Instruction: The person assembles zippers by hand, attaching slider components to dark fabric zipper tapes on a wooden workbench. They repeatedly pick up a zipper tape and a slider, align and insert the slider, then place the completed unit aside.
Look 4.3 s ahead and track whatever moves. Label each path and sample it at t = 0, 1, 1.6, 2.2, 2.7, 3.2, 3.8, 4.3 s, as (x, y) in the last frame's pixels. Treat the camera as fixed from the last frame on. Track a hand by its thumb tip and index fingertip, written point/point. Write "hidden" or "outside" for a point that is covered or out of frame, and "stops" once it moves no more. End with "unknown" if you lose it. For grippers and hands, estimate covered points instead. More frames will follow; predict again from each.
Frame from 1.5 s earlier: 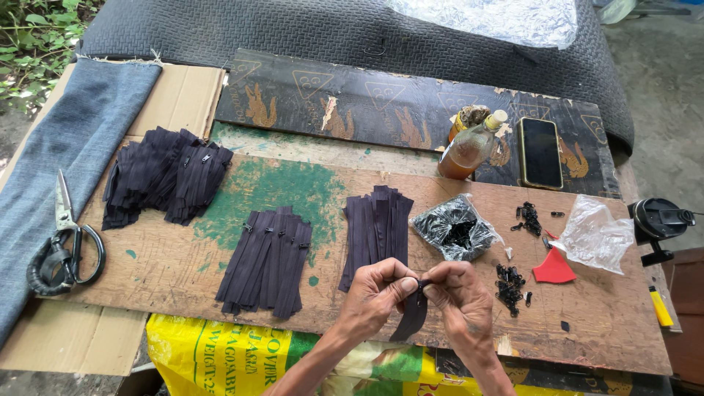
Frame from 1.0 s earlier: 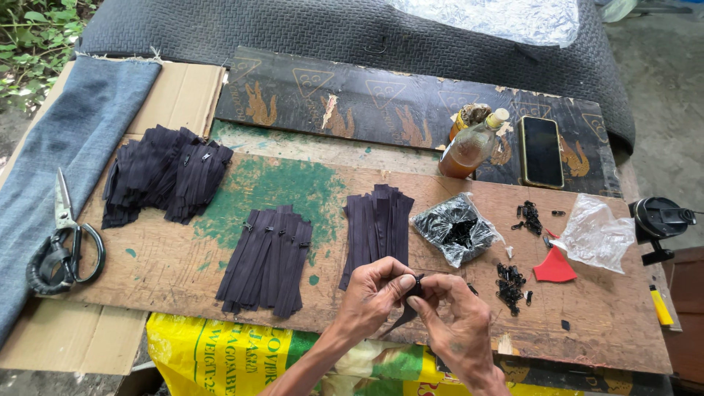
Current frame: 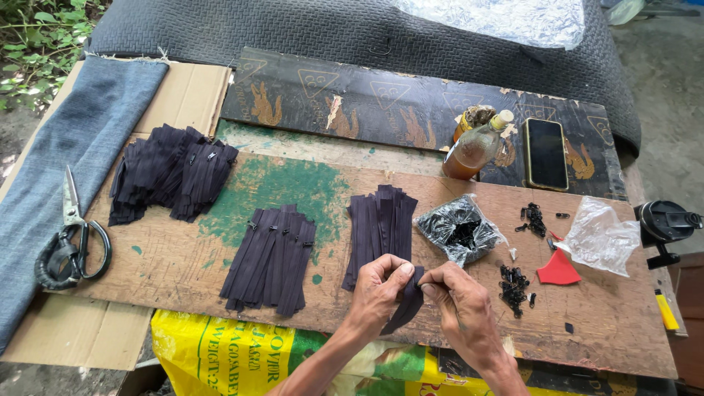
dark zipper tape: (408, 303) (423, 309) (399, 315) (393, 315) (401, 308) (401, 309) (399, 310) (394, 312)
handful of black zipper sliders: hidden hidden hidden hidden hidden hidden (461, 232) (445, 284)
left hand: (410, 265)/(413, 273) (429, 294)/(435, 278) (405, 289)/(409, 292) (403, 283)/(409, 277) (404, 277)/(408, 277) (403, 277)/(407, 282) (401, 279)/(405, 283) (395, 278)/(397, 284)
right hand: (424, 288)/(424, 286) (429, 282)/(433, 280) (486, 305)/(484, 300) (477, 288)/(469, 280) (478, 293)/(465, 282) (478, 268)/(471, 261) (465, 232)/(460, 230) (491, 302)/(482, 289)

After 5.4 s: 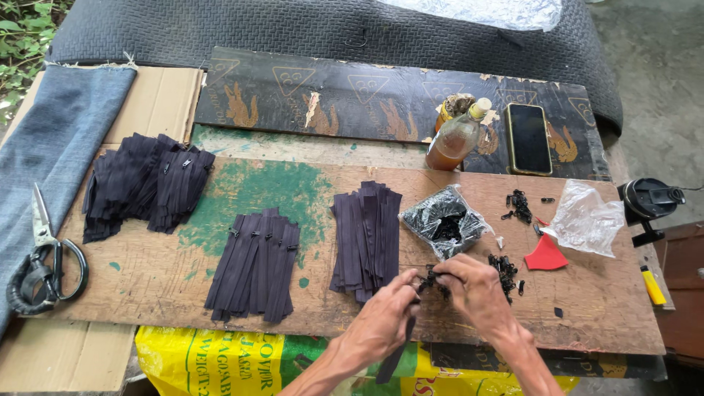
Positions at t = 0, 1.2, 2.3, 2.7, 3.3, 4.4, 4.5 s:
dark zipper tape: (400, 343) (388, 321) (394, 324) (396, 324) (393, 327) (389, 313) (391, 314)
small black zipper slider: hidden (423, 280) (423, 274) (412, 289) (409, 291) (396, 279) (396, 278)
left hand: (413, 307)/(413, 295) (391, 287)/(389, 289) (402, 297)/(406, 293) (403, 295)/(407, 298) (402, 295)/(407, 301) (391, 282)/(394, 287) (392, 287)/(395, 292)
right hand: (443, 277)/(436, 270) (437, 292)/(423, 286) (430, 278)/(423, 268) (423, 289)/(418, 279) (420, 293)/(415, 286) (406, 292)/(408, 266) (408, 296)/(410, 266)

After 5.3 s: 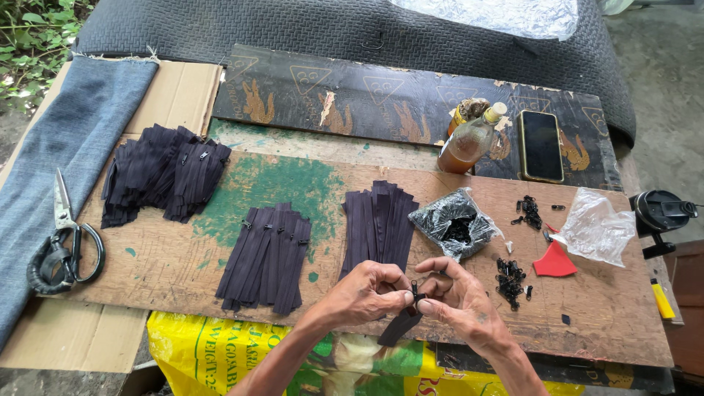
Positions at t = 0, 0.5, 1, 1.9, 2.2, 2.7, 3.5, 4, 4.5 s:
left hand: (410, 298)/(408, 302) (411, 290)/(412, 291) (410, 289)/(416, 292) (410, 290)/(415, 293) (410, 290)/(415, 292) (414, 290)/(415, 292) (414, 287)/(415, 292) (407, 279)/(412, 282) (405, 264)/(404, 274)
right hand: (422, 308)/(420, 273) (424, 302)/(422, 282) (425, 300)/(422, 280) (430, 298)/(425, 278) (430, 298)/(424, 285) (424, 294)/(424, 284) (422, 294)/(423, 291) (409, 303)/(414, 290) (417, 292)/(416, 288)

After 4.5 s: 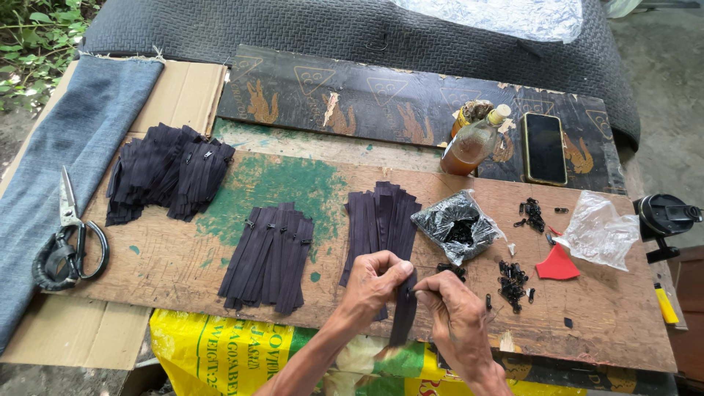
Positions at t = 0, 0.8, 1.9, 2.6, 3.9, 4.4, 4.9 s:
dark zipper tape: (404, 309) (311, 285) (296, 272) stops
dark zipper tape: hidden hidden (400, 240) (416, 284) (416, 302) (413, 287) (384, 315)
small black zipper slider: (412, 291) hidden (306, 245) stops
left hand: (408, 264)/(408, 275) (322, 239)/(321, 245) (404, 253)/(399, 253) (407, 275)/(412, 278) (422, 280)/(421, 280) (409, 285)/(409, 286) (398, 279)/(395, 272)
right hand: (420, 293)/(419, 289) (409, 284)/(405, 277) (426, 259)/(428, 216) (418, 277)/(428, 239) (441, 271)/(435, 269) (458, 264)/(454, 258) (447, 271)/(441, 268)

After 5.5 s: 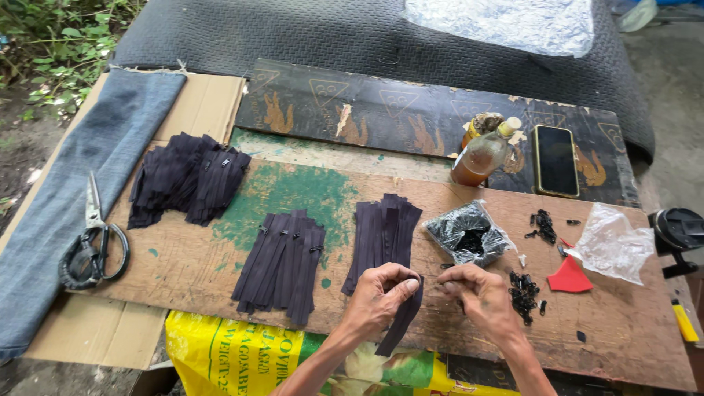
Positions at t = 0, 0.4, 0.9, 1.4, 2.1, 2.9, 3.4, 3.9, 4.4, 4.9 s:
dark zipper tape: (404, 317) (406, 322) (413, 325) (412, 327) (408, 317) (418, 318) stops
small black zipper slider: (441, 283) (445, 284) (433, 291) (430, 294) (424, 279) (421, 285) (423, 289) stops
left hand: (415, 282)/(417, 281) (418, 289)/(422, 288) (424, 294)/(426, 300) (425, 296)/(425, 303) (417, 283)/(420, 289) (418, 293)/(419, 296) (418, 297)/(418, 300) (420, 295)/(422, 299) stops
right hand: (450, 285)/(440, 278) (449, 285)/(444, 278) (444, 293)/(440, 283) (439, 296)/(434, 287) (440, 286)/(434, 269) (433, 307)/(431, 270) (433, 307)/(428, 271) (435, 306)/(434, 283) stops

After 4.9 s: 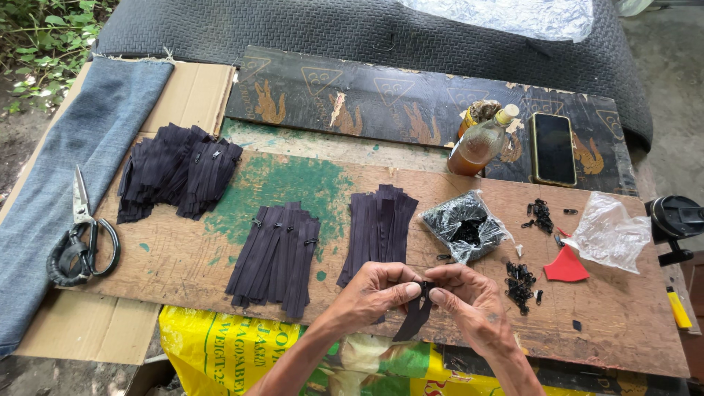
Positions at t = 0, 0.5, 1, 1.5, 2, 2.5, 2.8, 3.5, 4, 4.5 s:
dark zipper tape: (417, 314) (418, 316) (419, 318) (418, 317) (422, 318) (422, 320) (416, 314) (414, 303) (414, 310) (339, 306)
left hand: (418, 289)/(423, 290) (418, 289)/(423, 291) (418, 290)/(423, 295) (422, 289)/(423, 292) (420, 289)/(424, 292) (422, 287)/(424, 292) (417, 279)/(420, 281) (414, 264)/(413, 274) (407, 259)/(410, 269) (345, 253)/(347, 262)
right hand: (436, 297)/(431, 278) (437, 296)/(431, 282) (437, 299)/(433, 284) (433, 294)/(435, 286) (435, 297)/(438, 289) (432, 293)/(433, 290) (429, 299)/(436, 285) (430, 288)/(425, 285) (424, 286)/(420, 287) (414, 289)/(411, 279)

